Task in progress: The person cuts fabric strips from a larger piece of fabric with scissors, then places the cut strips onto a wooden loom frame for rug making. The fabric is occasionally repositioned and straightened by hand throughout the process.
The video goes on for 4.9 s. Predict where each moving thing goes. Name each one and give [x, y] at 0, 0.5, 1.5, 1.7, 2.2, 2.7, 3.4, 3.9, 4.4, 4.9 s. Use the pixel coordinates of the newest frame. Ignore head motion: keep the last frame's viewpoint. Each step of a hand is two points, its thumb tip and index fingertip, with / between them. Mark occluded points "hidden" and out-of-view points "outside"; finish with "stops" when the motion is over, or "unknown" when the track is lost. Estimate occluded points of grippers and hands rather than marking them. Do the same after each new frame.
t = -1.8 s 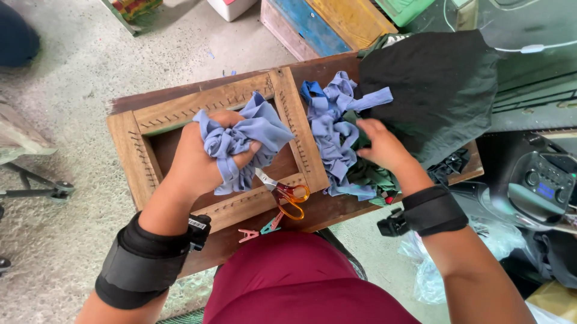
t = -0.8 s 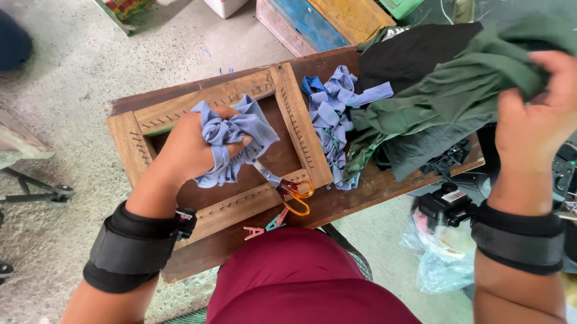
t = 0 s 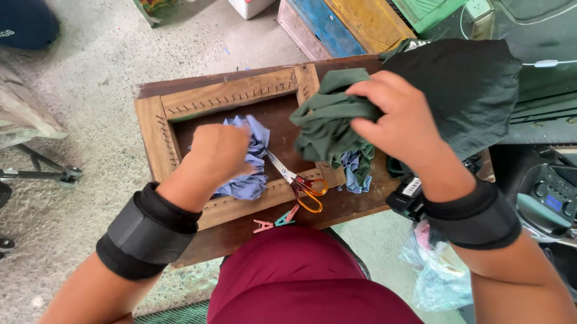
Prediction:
bundle of dark green fabric strips: [335, 117] [280, 111] [248, 101] [140, 84] [257, 140] [243, 149] stops
single dark green fabric strip: hidden hidden [332, 125] [322, 122] [326, 142] [295, 146] [277, 127] [308, 150] [327, 147] [295, 144]
left hand: [251, 173]/[240, 140] [280, 122]/[273, 90] [243, 113]/[229, 91] [144, 86]/[94, 52] [243, 176]/[244, 127] [268, 127]/[270, 129] [237, 101]/[245, 103] [261, 169]/[272, 136] [294, 163]/[296, 158] [271, 129]/[271, 122]
right hand: [358, 117]/[354, 92] [325, 155]/[320, 136] [349, 145]/[344, 130] [372, 137]/[367, 130] [344, 137]/[328, 126] [337, 157]/[331, 150] [319, 153]/[313, 152] [350, 139]/[325, 138] [358, 125]/[347, 137] [331, 185]/[341, 178]

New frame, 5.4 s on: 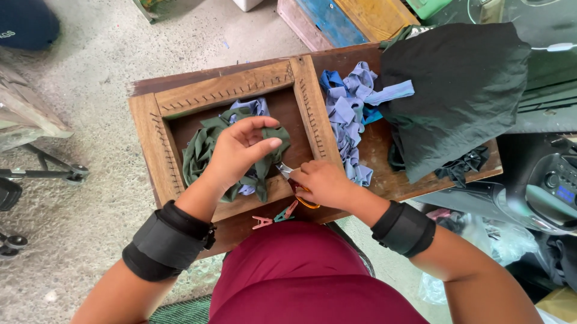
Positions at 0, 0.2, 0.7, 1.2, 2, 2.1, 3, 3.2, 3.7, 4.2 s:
orange-handled scissors: [291, 177] [289, 176] [290, 175] [329, 153] [332, 153] [335, 154] [333, 155] [343, 134] [337, 140] [329, 126]
single dark green fabric strip: [275, 142] [265, 131] [253, 127] [257, 132] [275, 142] [274, 143] [278, 148] [271, 141] [273, 140] [297, 154]
left hand: [273, 141]/[276, 123] [261, 127]/[259, 106] [250, 123]/[248, 102] [255, 131]/[258, 109] [273, 141]/[279, 123] [269, 139]/[275, 125] [270, 144]/[281, 129] [269, 140]/[273, 119] [271, 144]/[276, 122] [296, 157]/[303, 135]
right hand: [299, 195]/[294, 178] [301, 190]/[293, 178] [302, 186]/[304, 179] [340, 168]/[338, 149] [350, 162]/[352, 148] [351, 164]/[351, 152] [361, 157]/[353, 145] [355, 160]/[356, 140] [355, 164]/[354, 141] [331, 159]/[322, 135]

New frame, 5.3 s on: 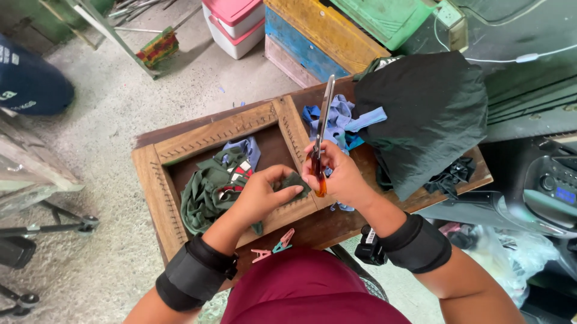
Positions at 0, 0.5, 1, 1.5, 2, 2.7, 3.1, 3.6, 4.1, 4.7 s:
orange-handled scissors: [319, 146] [321, 157] [320, 161] [312, 180] [307, 179] [308, 177] [310, 176] [310, 178] stops
single dark green fabric strip: [294, 184] [296, 186] [282, 179] [267, 175] [265, 177] [264, 173] [266, 172] [267, 176] stops
left hand: [299, 192]/[292, 183] [300, 188]/[301, 184] [286, 181]/[287, 175] [266, 176]/[268, 170] [263, 175]/[265, 168] [264, 174]/[263, 166] [265, 172]/[266, 165] [264, 174]/[267, 166] stops
right hand: [305, 181]/[308, 155] [313, 188]/[314, 157] [326, 197]/[325, 157] [324, 208]/[322, 170] [323, 202]/[320, 168] [323, 200]/[320, 165] [315, 202]/[321, 165] [316, 204]/[319, 170] [314, 207]/[318, 169] [317, 203]/[319, 173]

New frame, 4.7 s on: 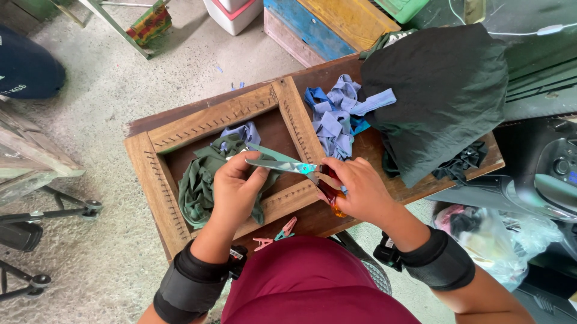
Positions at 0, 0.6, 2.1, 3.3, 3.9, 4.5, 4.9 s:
single dark green fabric strip: [267, 169] [266, 170] [270, 170] [268, 168] [275, 162] [278, 164] [282, 170]
left hand: [264, 168]/[264, 158] [265, 161]/[264, 152] [272, 168]/[272, 159] [270, 168]/[270, 162] [280, 161]/[276, 156] [283, 165]/[281, 163] [283, 170]/[283, 164]
right hand: [322, 194]/[323, 163] [313, 193]/[322, 163] [317, 202]/[329, 167] [314, 201]/[325, 167] [315, 198]/[326, 169] [316, 202]/[326, 172] [317, 208]/[327, 172]

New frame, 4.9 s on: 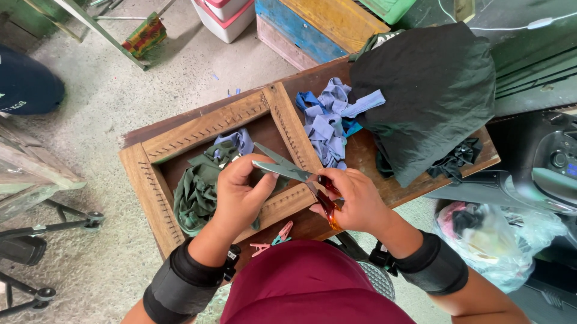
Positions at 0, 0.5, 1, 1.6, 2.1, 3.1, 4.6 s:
bundle of dark green fabric strips: [205, 186] [205, 186] [205, 186] [205, 186] [205, 186] [205, 186] [198, 215]
orange-handled scissors: [307, 178] [329, 145] [336, 136] [331, 142] stops
single dark green fabric strip: [272, 174] [282, 177] [277, 194] [293, 210] [225, 195] [304, 196] [286, 205]
left hand: [273, 174]/[273, 168] [279, 173]/[283, 166] [292, 192]/[280, 186] [291, 210]/[268, 207] [158, 153]/[151, 138] [290, 181]/[293, 176] [200, 224]/[213, 211]
right hand: [310, 211]/[318, 174] [321, 177]/[334, 153] [348, 164]/[350, 150] [323, 181]/[321, 175] [327, 179]/[324, 172] [313, 199]/[311, 193] [253, 185]/[246, 178]

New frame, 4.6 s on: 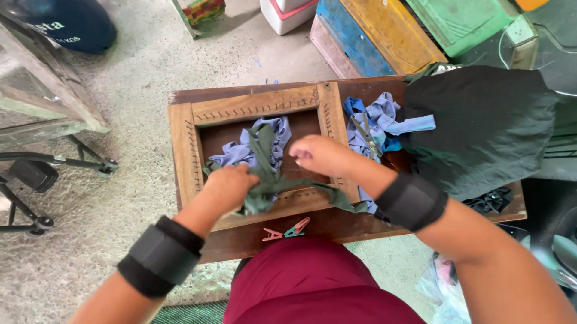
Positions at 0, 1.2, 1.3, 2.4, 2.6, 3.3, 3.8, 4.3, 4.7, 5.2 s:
bundle of lavender fabric strips: [257, 146] [240, 159] [244, 158] [419, 126] [430, 149] [396, 164] stops
bundle of dark green fabric strips: [254, 176] [222, 200] [221, 203] [247, 186] [257, 182] [304, 179] [278, 163] [257, 178] [235, 158] [235, 158]
single dark green fabric strip: [329, 192] [329, 192] [329, 192] [329, 192] [329, 192] [329, 192] [329, 192] [329, 192] [301, 200] [305, 195]
left hand: [236, 188]/[250, 179] [227, 220]/[238, 213] [226, 228]/[237, 219] [233, 191]/[237, 184] [241, 182]/[246, 179] [287, 213]/[305, 194] [244, 186]/[258, 167] [231, 185]/[229, 172] [289, 189]/[298, 183] [299, 195]/[305, 184]
right hand: [300, 164]/[294, 155] [247, 168]/[234, 151] [255, 182]/[230, 147] [422, 140]/[441, 120] [432, 167]/[452, 149] [322, 171]/[306, 161] [415, 143]/[405, 140] [407, 167]/[407, 141] [371, 156]/[367, 149] [318, 203]/[312, 179]

